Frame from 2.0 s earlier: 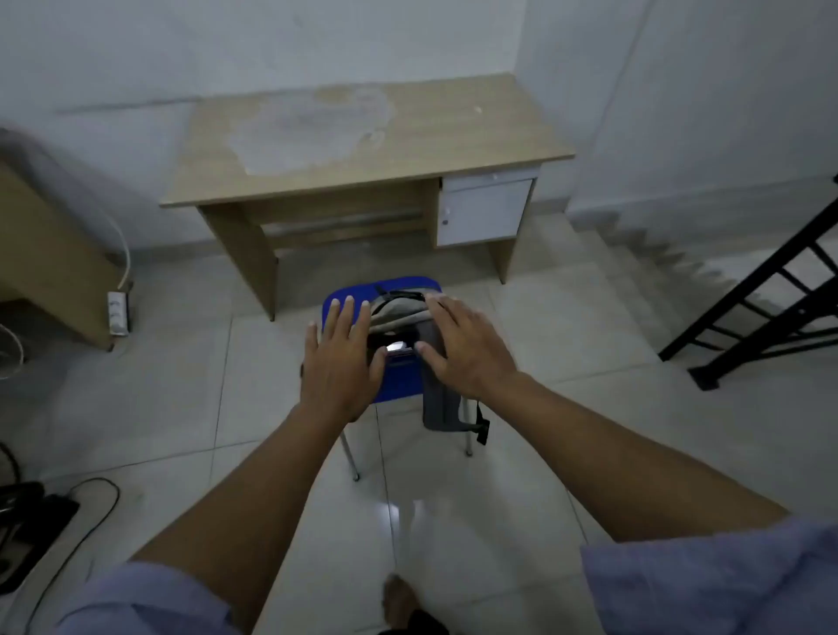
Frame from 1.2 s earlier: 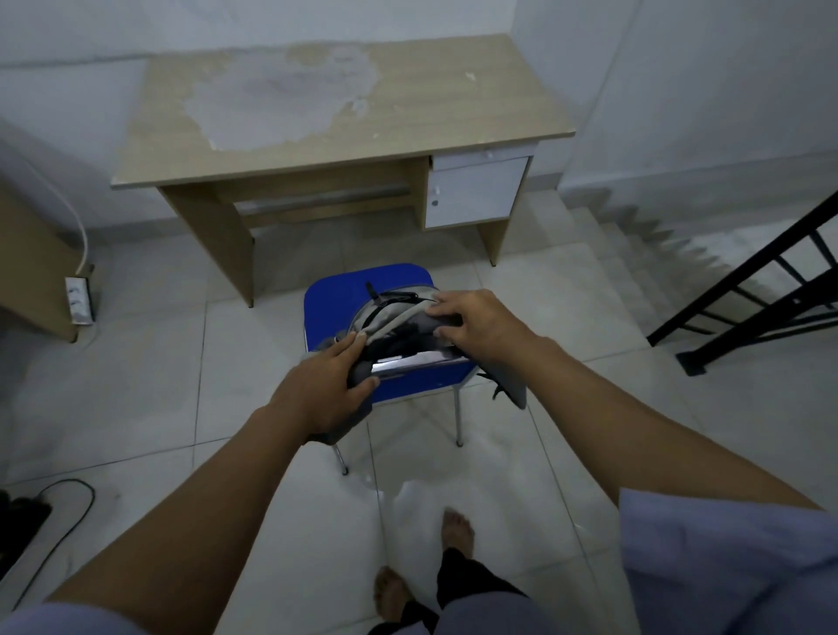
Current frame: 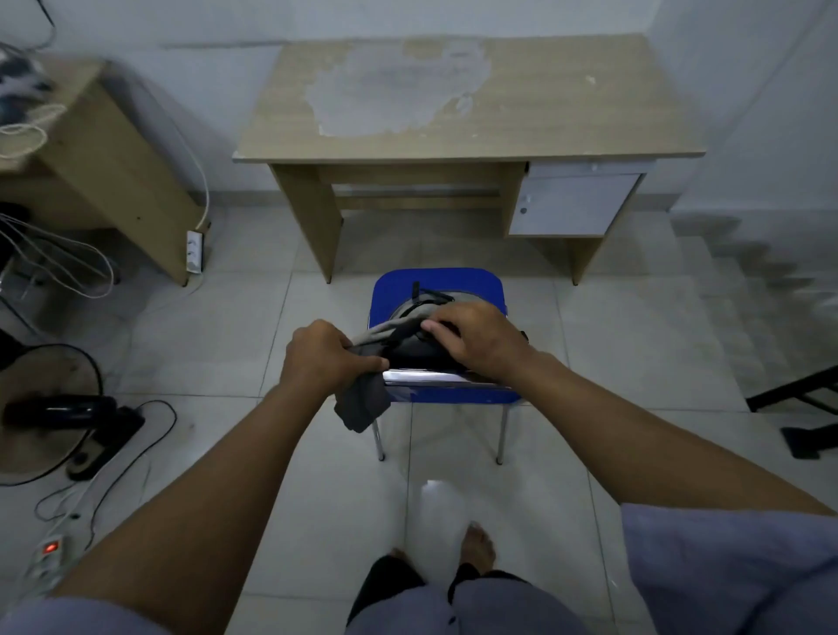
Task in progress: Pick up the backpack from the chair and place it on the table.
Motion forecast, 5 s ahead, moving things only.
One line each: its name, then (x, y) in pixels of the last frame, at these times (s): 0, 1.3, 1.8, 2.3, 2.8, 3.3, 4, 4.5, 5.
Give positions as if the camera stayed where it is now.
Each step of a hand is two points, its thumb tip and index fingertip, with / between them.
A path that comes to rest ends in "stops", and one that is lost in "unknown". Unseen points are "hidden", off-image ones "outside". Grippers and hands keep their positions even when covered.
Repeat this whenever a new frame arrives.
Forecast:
gray backpack: (419, 334) (440, 321) (445, 352) (436, 357) (467, 223) (631, 78) outside outside (630, 4)
left hand: (385, 361)/(351, 369) (408, 291)/(404, 328) (418, 300)/(396, 329) (406, 319)/(399, 331) (442, 157)/(441, 163) outside outside outside outside
right hand: (427, 321)/(422, 318) (486, 250)/(488, 281) (459, 292)/(473, 332) (467, 319)/(475, 330) (526, 168)/(535, 174) outside outside outside outside

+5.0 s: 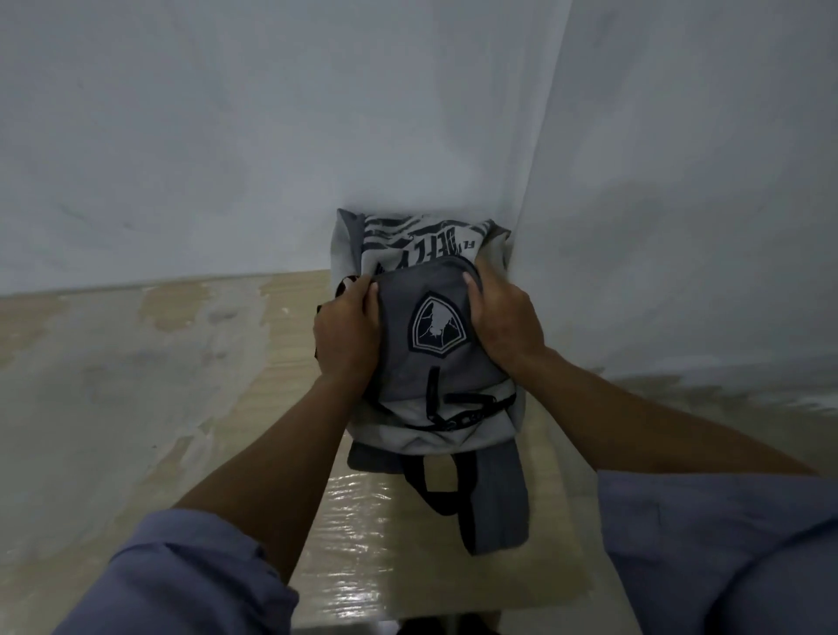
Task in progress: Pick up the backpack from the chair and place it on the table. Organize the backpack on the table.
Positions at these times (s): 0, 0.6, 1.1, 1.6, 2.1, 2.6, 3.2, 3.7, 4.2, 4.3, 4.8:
gray backpack: (426, 334) (418, 339) (419, 370) (431, 379) (426, 368) (420, 346) (427, 342) (426, 344) (408, 349) (406, 347) (406, 341)
left hand: (369, 285)/(369, 275) (388, 321)/(375, 307) (457, 290)/(441, 275) (514, 281)/(480, 257) (481, 249)/(471, 253) (465, 216)/(457, 218) (490, 242)/(475, 237) (426, 232)/(418, 236) (305, 299)/(298, 300) (300, 310)/(291, 314) (321, 291)/(307, 320)
right hand: (467, 272)/(471, 263) (461, 307)/(478, 286) (513, 307)/(523, 297) (529, 339)/(532, 369) (525, 326)/(530, 319) (502, 265)/(497, 260) (489, 242)/(475, 249) (467, 207)/(464, 220) (327, 287)/(347, 266) (319, 300)/(348, 261) (336, 292)/(350, 262)

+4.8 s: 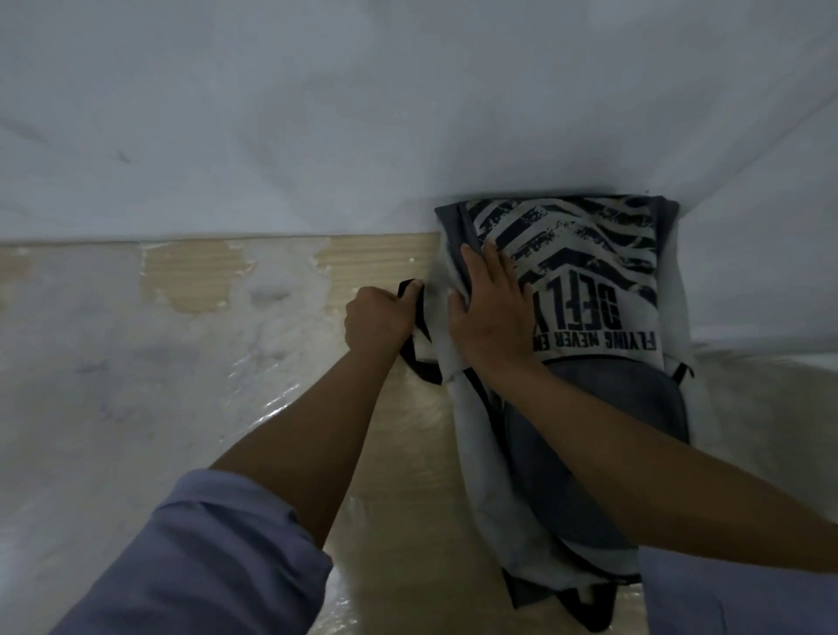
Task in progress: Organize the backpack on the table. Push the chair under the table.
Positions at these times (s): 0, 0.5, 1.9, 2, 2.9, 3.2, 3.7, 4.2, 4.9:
gray backpack: (570, 373) (579, 373) (559, 356) (555, 353) (574, 368) (594, 394) (582, 417) stops
left hand: (416, 277)/(401, 319) (419, 280)/(412, 299) (532, 383)/(506, 373) (539, 407)/(514, 414) (591, 477)/(548, 448) (666, 530)/(611, 469) outside unknown
right hand: (453, 288)/(471, 244) (489, 265)/(485, 261) (653, 388)/(668, 353) (656, 417)/(683, 379) (768, 455)/(749, 420) (779, 500)/(779, 442) outside outside unknown

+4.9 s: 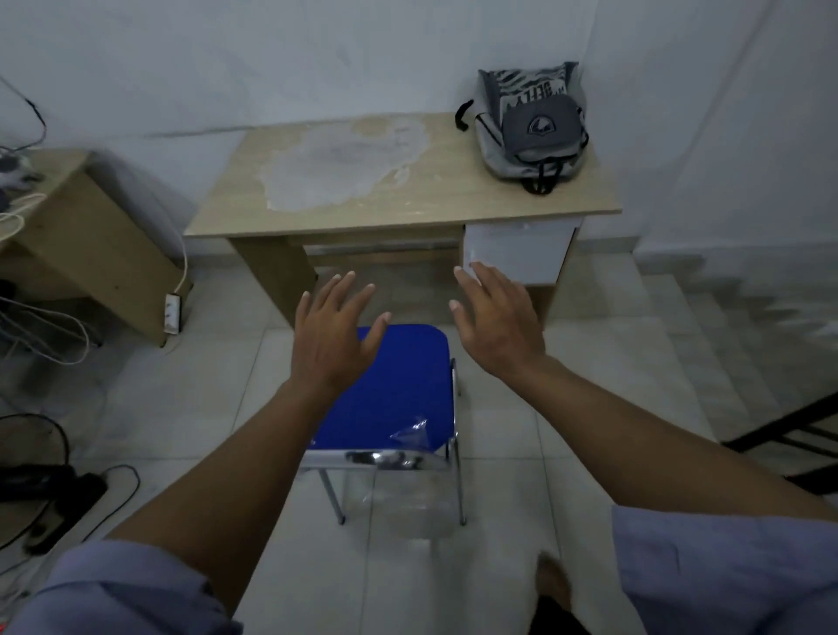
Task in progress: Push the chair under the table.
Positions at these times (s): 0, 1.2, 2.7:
blue chair with chrome frame: (390, 408) (338, 396) (365, 229)
left hand: (384, 317)/(369, 286) (310, 433)/(294, 421) (338, 227)/(331, 225)
right hand: (458, 304)/(465, 271) (395, 433)/(387, 415) (408, 232)/(399, 219)

